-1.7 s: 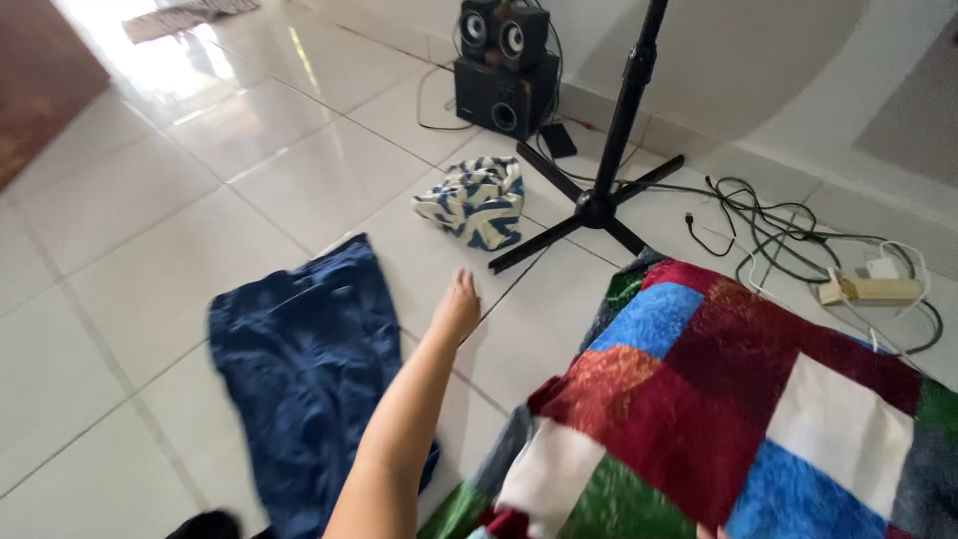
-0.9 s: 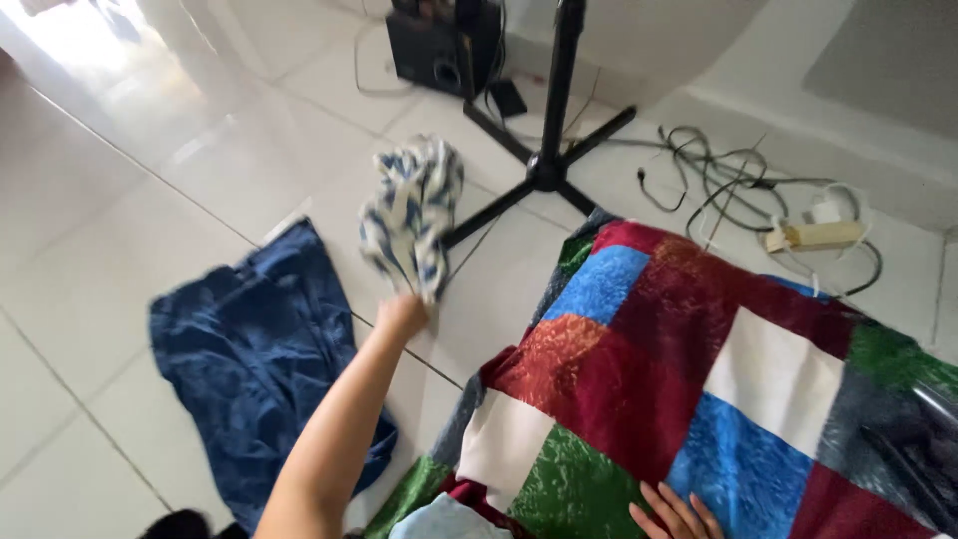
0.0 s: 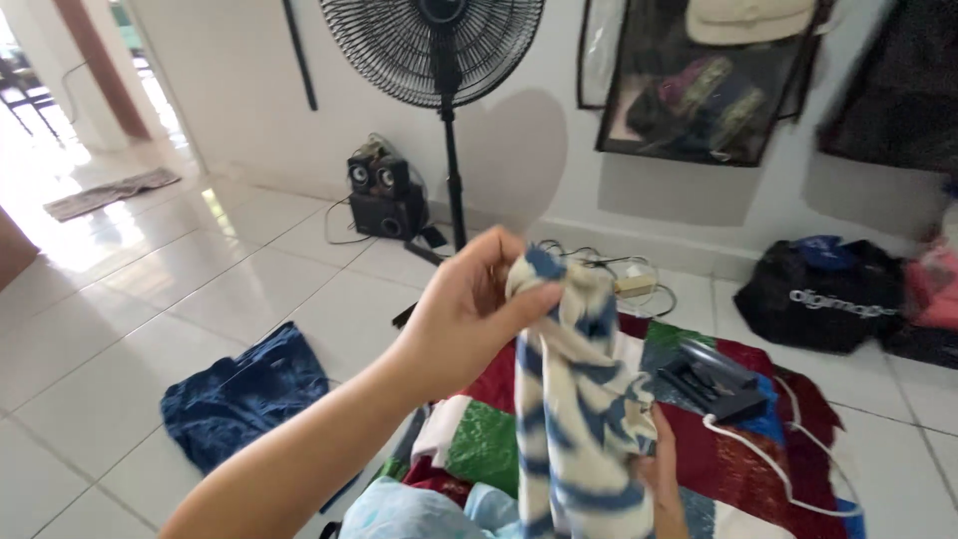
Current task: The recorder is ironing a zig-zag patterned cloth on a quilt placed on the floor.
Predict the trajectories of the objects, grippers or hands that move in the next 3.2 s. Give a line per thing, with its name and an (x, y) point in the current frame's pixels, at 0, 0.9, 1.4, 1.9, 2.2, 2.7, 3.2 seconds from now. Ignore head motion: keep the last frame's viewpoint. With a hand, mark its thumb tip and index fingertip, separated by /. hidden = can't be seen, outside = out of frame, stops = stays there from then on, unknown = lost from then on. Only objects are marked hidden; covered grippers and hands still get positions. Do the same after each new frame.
blue and cream zig-zag cloth: (576, 397) (604, 496) (629, 519) (710, 507) (746, 529) (655, 492) (617, 476)
left hand: (549, 290)/(538, 277) (524, 360)/(517, 343) (546, 398)/(543, 387) (555, 395)/(539, 386) (545, 426)/(522, 411) (523, 359)/(511, 359) (457, 319)/(465, 316)
right hand: (623, 454)/(639, 409) outside (807, 537)/outside (952, 421)/outside outside (934, 491)/(952, 492) (856, 503)/(871, 482)

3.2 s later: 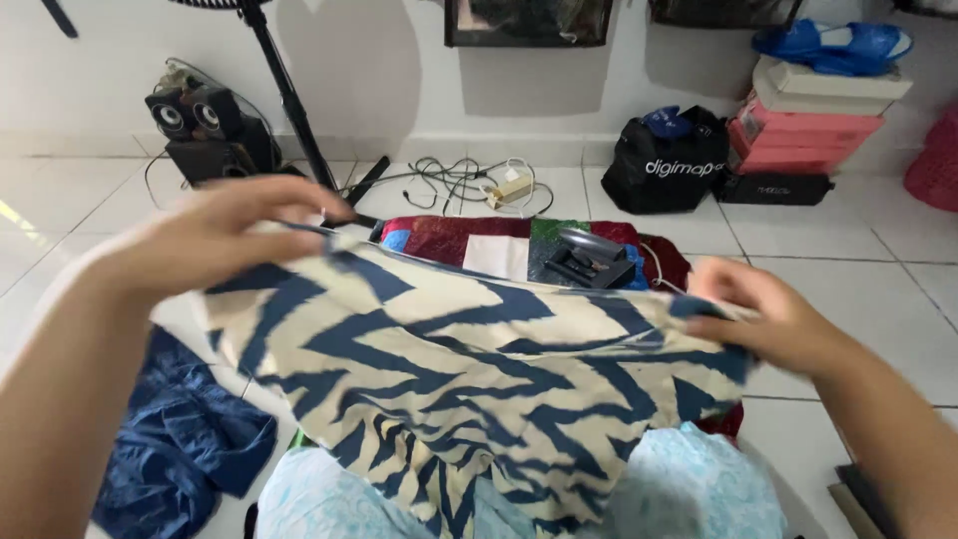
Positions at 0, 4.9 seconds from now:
blue and cream zig-zag cloth: (472, 367) (439, 421)
right hand: (678, 333)/(689, 313) (602, 440)/(620, 439)

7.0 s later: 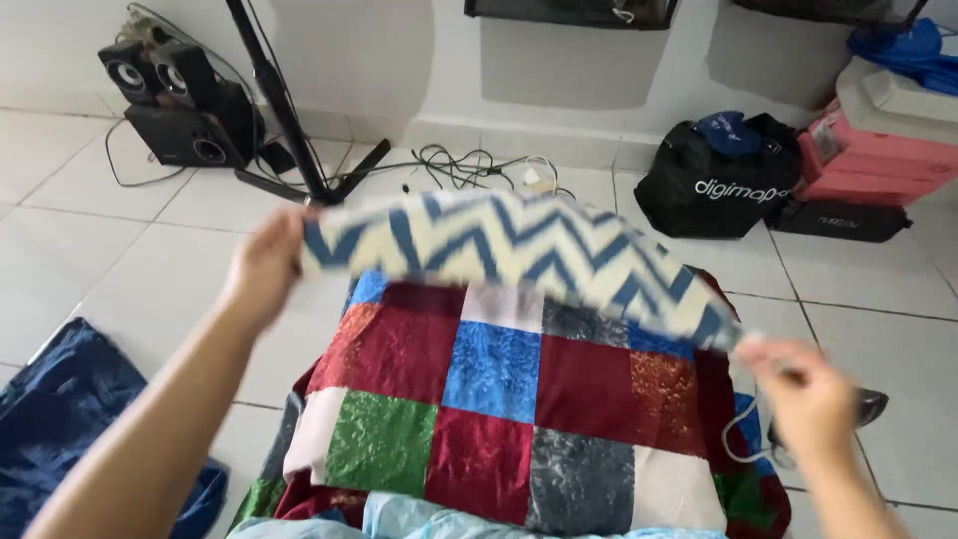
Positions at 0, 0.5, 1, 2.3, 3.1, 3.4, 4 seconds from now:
blue and cream zig-zag cloth: (516, 252) (511, 348) (523, 368) (531, 354) (532, 374) (514, 354) (517, 366)
left hand: (294, 220)/(316, 219) (321, 406)/(340, 403) (320, 479)/(339, 471) (413, 233)/(396, 250) (382, 240)/(377, 258) (386, 278)/(376, 294) (368, 278)/(365, 278)
right hand: (749, 363)/(750, 351) (682, 482)/(679, 478) (707, 528)/(705, 519) (646, 271)/(667, 272) (665, 267)/(685, 263) (612, 303)/(621, 282) (596, 301)/(604, 286)

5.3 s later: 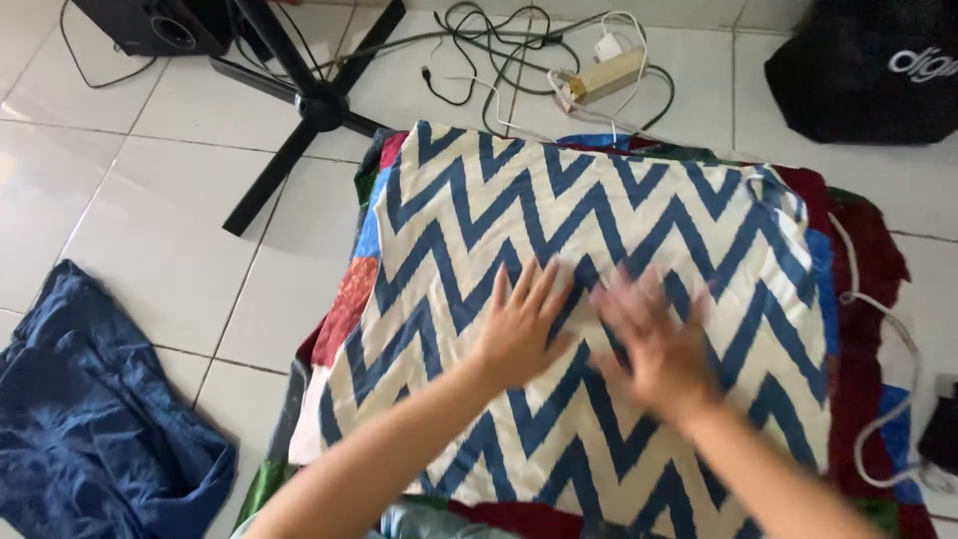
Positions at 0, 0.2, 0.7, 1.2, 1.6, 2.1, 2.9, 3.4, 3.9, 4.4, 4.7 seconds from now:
black clothes iron: (943, 430) (943, 430) (943, 430) outside outside (689, 444) (743, 440) (755, 528) outside (687, 483) (736, 382)
left hand: (573, 335)/(569, 277) (466, 361)/(448, 305) (458, 468)/(411, 374) (349, 380)/(314, 367) (338, 383)/(316, 385) (425, 446)/(414, 396) (432, 445)/(419, 391) stops
right hand: (605, 347)/(600, 293) (678, 450)/(701, 374) (723, 530)/(812, 436) (921, 399)/(957, 418) outside (634, 390)/(670, 368) (689, 372)/(734, 354) (703, 470)/(758, 461) (736, 496)/(778, 478) (641, 421)/(678, 400) (698, 331)/(743, 329)

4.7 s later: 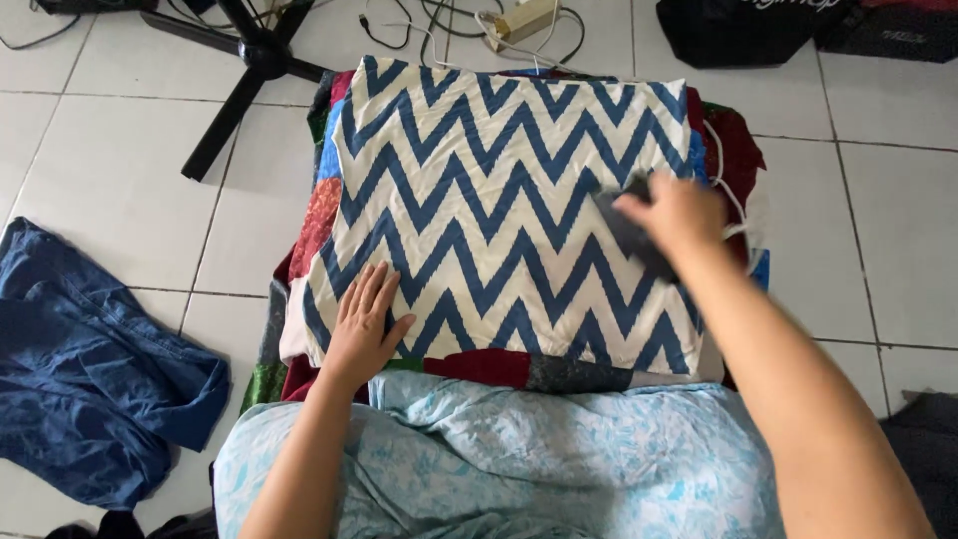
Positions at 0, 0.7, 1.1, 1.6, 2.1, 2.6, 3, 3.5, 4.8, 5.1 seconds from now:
black clothes iron: (641, 225) (531, 320) (531, 183) (483, 324) (488, 354) (498, 200) (420, 301) (412, 173) (325, 326) (339, 330)
left hand: (410, 318)/(394, 273) (322, 294)/(304, 306) (318, 292)/(308, 308) (319, 290)/(309, 302) (322, 290)/(311, 304) (321, 289)/(314, 301) (316, 295)/(310, 298) (321, 296)/(318, 299) (222, 286)/(248, 293) (221, 289)/(248, 294)
right hand: (616, 206)/(650, 202) (528, 317)/(559, 301) (517, 160)/(550, 142) (482, 319)/(514, 298) (492, 353)/(512, 323) (481, 174)/(518, 166) (424, 299)/(456, 273) (396, 149)/(427, 129) (330, 324)/(349, 293) (341, 331)/(358, 301)

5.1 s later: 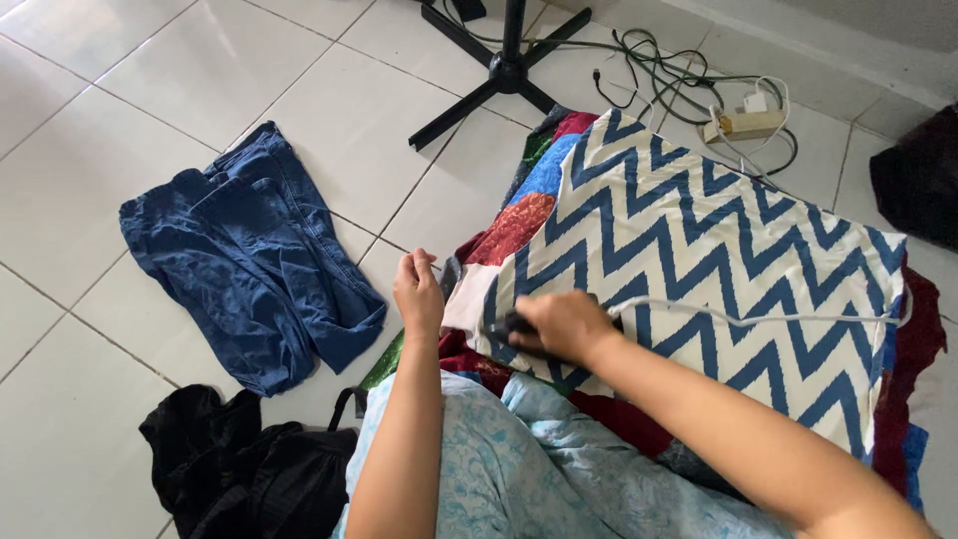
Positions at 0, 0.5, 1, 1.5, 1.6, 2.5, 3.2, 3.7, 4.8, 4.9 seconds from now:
blue and cream zig-zag cloth: (696, 284) (696, 284) (696, 284) (696, 284) (696, 284) (696, 284) (696, 284) (709, 302) (726, 350) (716, 352)
black clothes iron: (539, 335) (571, 341) (605, 367) (651, 351) (648, 369) outside outside stops
left hand: (419, 250)/(431, 262) (430, 253)/(440, 265) (486, 272)/(481, 289) (501, 296)/(485, 300) (500, 297)/(484, 301) (489, 302)/(468, 304) (485, 305)/(463, 298) (491, 312)/(474, 294) (439, 374)/(457, 358) (436, 371)/(457, 354)
right hand: (511, 333)/(535, 314) (545, 339)/(571, 318) (573, 384)/(595, 359) (618, 341)/(651, 337) (621, 360)/(650, 347) outside outside (819, 517)/(843, 487) outside outside

